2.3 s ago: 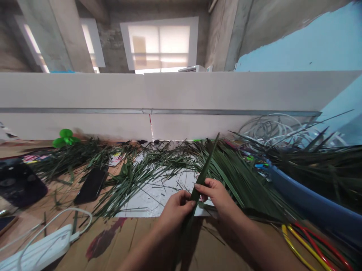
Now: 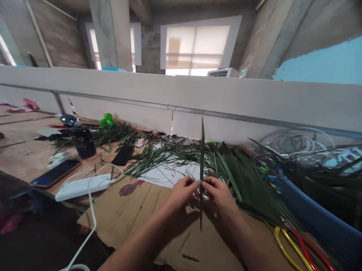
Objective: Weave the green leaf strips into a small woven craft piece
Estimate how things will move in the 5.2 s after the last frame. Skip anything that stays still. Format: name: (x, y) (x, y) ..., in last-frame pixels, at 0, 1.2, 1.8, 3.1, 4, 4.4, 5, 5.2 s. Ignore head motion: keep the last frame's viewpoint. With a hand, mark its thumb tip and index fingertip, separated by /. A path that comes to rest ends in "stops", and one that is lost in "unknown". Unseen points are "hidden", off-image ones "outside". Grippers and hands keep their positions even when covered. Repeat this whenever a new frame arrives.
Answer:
left hand: (202, 181)/(197, 186) (199, 186)/(196, 191) (200, 189)/(195, 193) (199, 188)/(194, 191) (199, 187)/(195, 192) (197, 183)/(193, 190) (201, 186)/(196, 192) (199, 186)/(196, 193)

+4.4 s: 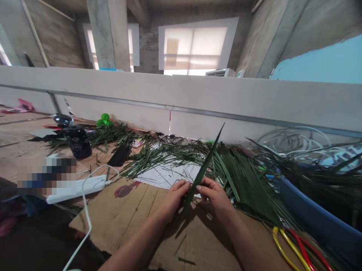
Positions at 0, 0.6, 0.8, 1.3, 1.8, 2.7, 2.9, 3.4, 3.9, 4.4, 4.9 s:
left hand: (193, 184)/(190, 191) (197, 186)/(193, 192) (196, 186)/(192, 194) (195, 187)/(191, 193) (193, 189)/(189, 192) (194, 188)/(191, 192) (193, 187)/(189, 193) (196, 189)/(192, 193) stops
right hand: (196, 186)/(196, 187) (195, 186)/(195, 187) (194, 186)/(194, 187) (194, 186)/(194, 188) (193, 187)/(195, 189) (195, 185)/(197, 187) (196, 184)/(198, 185) (201, 181)/(203, 183) (197, 183)/(200, 185) (204, 179)/(206, 181) (199, 181)/(203, 185)

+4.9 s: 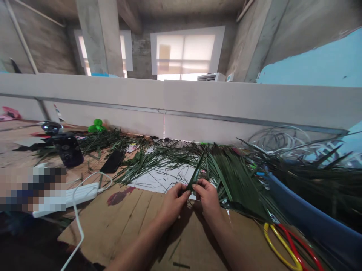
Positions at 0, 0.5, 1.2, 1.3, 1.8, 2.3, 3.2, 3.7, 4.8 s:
long green palm leaf: (190, 186) (191, 188) (189, 186) (189, 186) (191, 188) (196, 189) (200, 193) (199, 192) (188, 190)
left hand: (190, 191)/(188, 195) (192, 192)/(187, 196) (189, 188)/(186, 193) (189, 188)/(186, 193) (190, 191)/(188, 196) (192, 195)/(188, 199) (199, 200)/(189, 204) (197, 198)/(187, 201) (186, 189)/(185, 193)

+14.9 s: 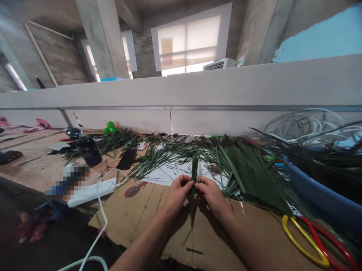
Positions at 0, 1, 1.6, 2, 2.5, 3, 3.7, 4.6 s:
long green palm leaf: (193, 185) (194, 183) (203, 197) (203, 189) (203, 192) (201, 194) (192, 189) (193, 190)
left hand: (196, 181)/(192, 183) (195, 189)/(190, 192) (197, 229)/(189, 228) (205, 202)/(200, 199) (198, 206)/(192, 211) (191, 207)/(186, 214) (193, 195)/(191, 200) (195, 194)/(190, 198)
right hand: (194, 184)/(196, 186) (196, 175)/(198, 180) (208, 174)/(206, 172) (206, 176)/(205, 173) (219, 169)/(217, 167) (231, 164)/(232, 165) (195, 181)/(194, 181) (194, 188)/(193, 186)

